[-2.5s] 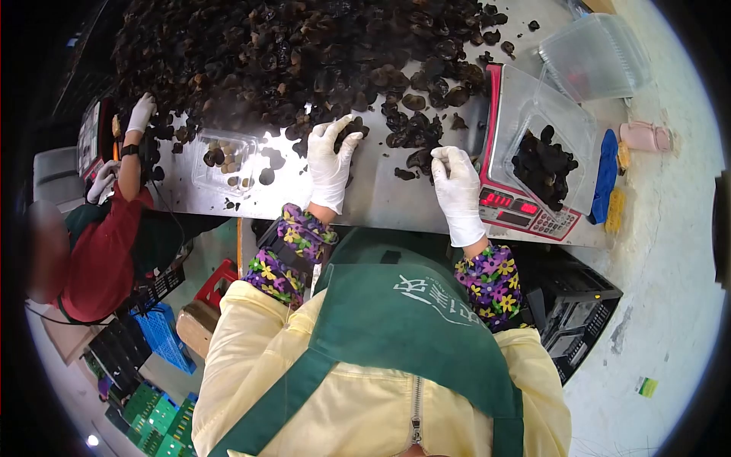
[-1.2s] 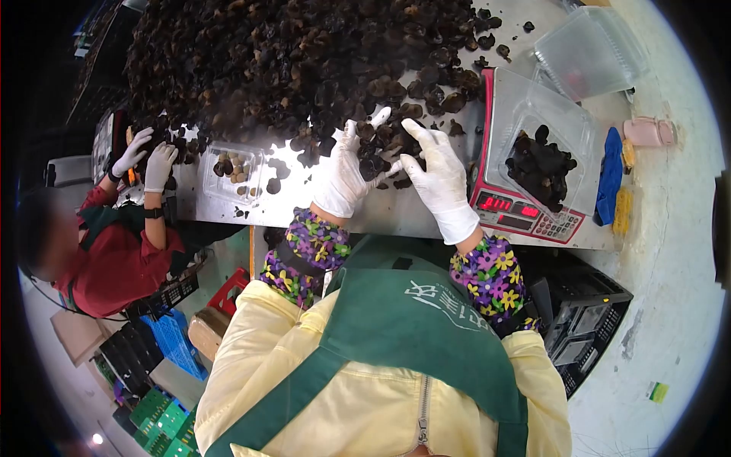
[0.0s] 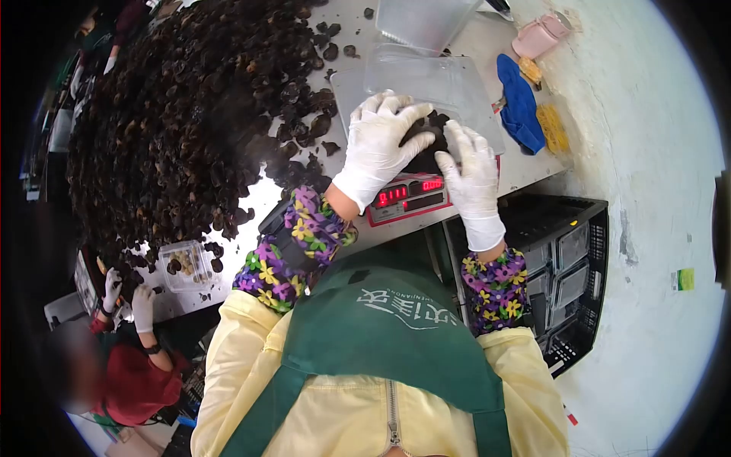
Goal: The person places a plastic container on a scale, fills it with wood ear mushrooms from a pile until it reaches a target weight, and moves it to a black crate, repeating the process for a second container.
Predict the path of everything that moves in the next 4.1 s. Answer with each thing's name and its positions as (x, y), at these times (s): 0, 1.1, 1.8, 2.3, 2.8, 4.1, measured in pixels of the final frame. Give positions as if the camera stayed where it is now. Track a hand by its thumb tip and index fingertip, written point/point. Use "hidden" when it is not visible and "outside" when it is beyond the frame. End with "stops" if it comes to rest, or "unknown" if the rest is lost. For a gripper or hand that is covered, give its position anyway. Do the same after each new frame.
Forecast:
left hand: (425, 136)/(425, 107) (315, 204)/(307, 195) (356, 158)/(357, 131) (379, 154)/(378, 126) (254, 297)/(250, 296) (344, 178)/(344, 178)
right hand: (439, 155)/(453, 124) (458, 164)/(451, 152) (482, 162)/(478, 150) (467, 164)/(461, 152) (350, 226)/(339, 217) (413, 149)/(410, 135)

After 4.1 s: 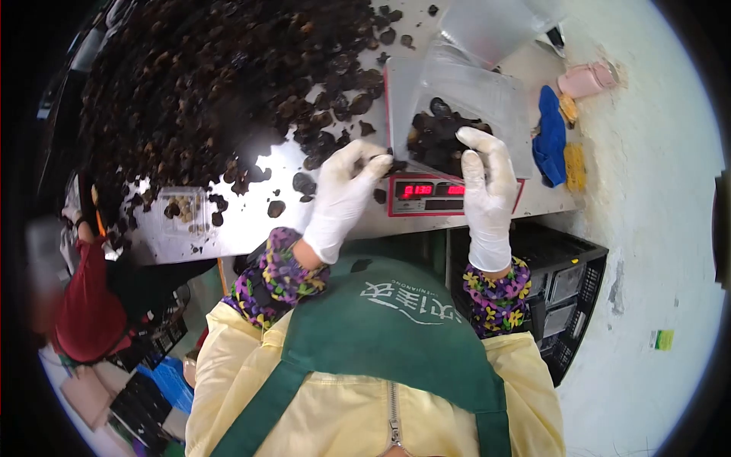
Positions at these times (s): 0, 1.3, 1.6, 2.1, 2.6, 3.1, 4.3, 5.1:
left hand: (387, 161)/(384, 161) (304, 182)/(302, 176) (301, 177)/(303, 165) (299, 160)/(292, 146) (286, 161)/(282, 154) (293, 133)/(292, 128) (464, 173)/(480, 117) (367, 150)/(377, 160)
right hand: (464, 152)/(464, 138) (353, 193)/(354, 187) (438, 189)/(442, 188) (418, 172)/(420, 163) (347, 163)/(343, 153) (335, 140)/(344, 132) (501, 184)/(506, 182) (494, 182)/(500, 170)

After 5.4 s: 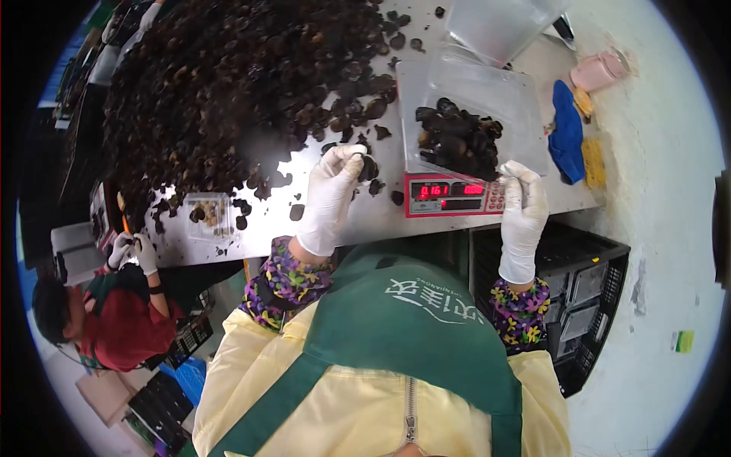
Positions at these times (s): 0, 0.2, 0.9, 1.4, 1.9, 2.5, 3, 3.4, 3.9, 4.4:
left hand: (358, 158)/(358, 148) (345, 169)/(344, 154) (299, 230)/(297, 217) (354, 159)/(349, 148) (340, 159)/(338, 151) (389, 135)/(388, 123) (485, 149)/(484, 98) (451, 154)/(447, 112) (375, 140)/(375, 125) (423, 132)/(428, 123)
right hand: (508, 178)/(507, 167) (508, 176)/(506, 165) (538, 170)/(537, 160) (545, 190)/(544, 181) (529, 182)/(527, 172) (533, 189)/(533, 182) (517, 169)/(522, 150) (503, 158)/(507, 140) (544, 146)/(540, 134) (535, 101)/(520, 98)

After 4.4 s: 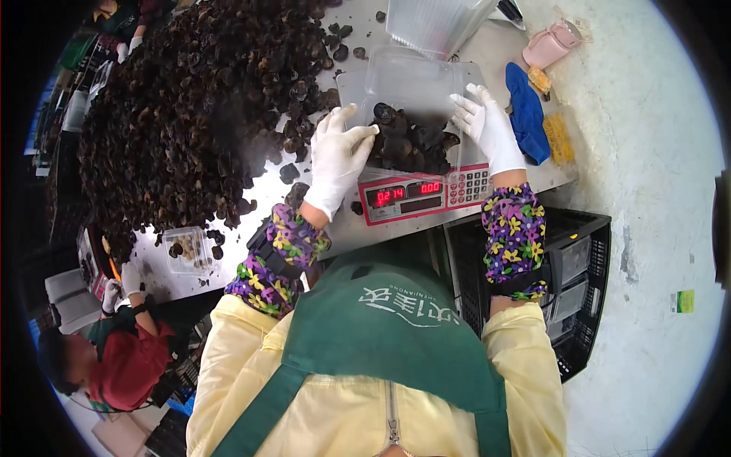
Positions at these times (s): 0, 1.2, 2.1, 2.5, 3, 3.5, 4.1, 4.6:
clear plastic clamshell container: (413, 119) (411, 147) (582, 335) (570, 325) hidden hidden hidden hidden
clear plastic clamshell container: hidden hidden hidden hidden hidden outside outside (404, 132)
left hand: (366, 139)/(370, 129) (366, 176)/(362, 168) (379, 159)/(387, 156) (340, 142)/(347, 132) (250, 213)/(254, 205) (257, 257)/(256, 250) (264, 203)/(266, 207) (289, 205)/(282, 198)
right hand: (479, 87)/(465, 87) (454, 184)/(456, 174) (586, 355)/(589, 356) (585, 334)/(590, 340) (512, 26)/(508, 18) outside outside (420, 181)/(416, 157)

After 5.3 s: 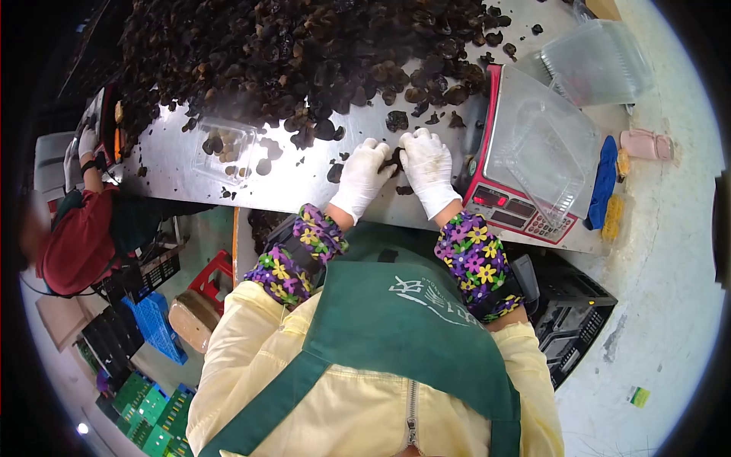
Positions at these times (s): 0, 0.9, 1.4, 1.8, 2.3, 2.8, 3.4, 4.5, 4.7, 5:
small handful of wood ear mushrooms: hidden hidden hidden hidden hidden hidden (424, 179) (558, 175) (550, 159) (550, 159)
left hand: (390, 166)/(386, 155) (389, 140)/(386, 141) (387, 173)/(389, 169) (281, 171)/(284, 162) (343, 180)/(336, 175) (393, 179)/(389, 171) (429, 183)/(430, 177) (564, 189)/(577, 171) (566, 170)/(585, 137) (458, 52)/(449, 26)
right hand: (404, 149)/(406, 141) (493, 171)/(496, 152) (403, 174)/(402, 165) (369, 182)/(372, 180) (426, 193)/(424, 178) (488, 194)/(497, 186) (474, 223)/(478, 214) (539, 237)/(542, 229) (532, 237)/(535, 228) (501, 219)/(498, 208)

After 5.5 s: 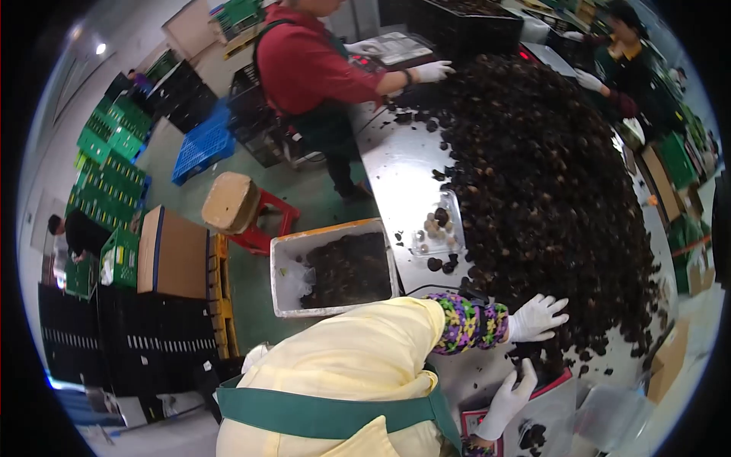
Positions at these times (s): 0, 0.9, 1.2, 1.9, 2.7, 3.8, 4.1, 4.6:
left hand: (548, 336)/(565, 316) (496, 325)/(517, 320) (513, 329)/(522, 322) (494, 348)/(515, 338) (473, 332)/(481, 327) (474, 311)/(485, 299) (505, 308)/(524, 290) (494, 313)/(505, 304)
right hand: (514, 375)/(527, 362) (500, 367)/(524, 354) (514, 343)/(529, 334) (501, 369)/(518, 360) (479, 366)/(482, 364) (470, 358)/(483, 351) (482, 360)/(493, 357) (536, 442)/(551, 439)

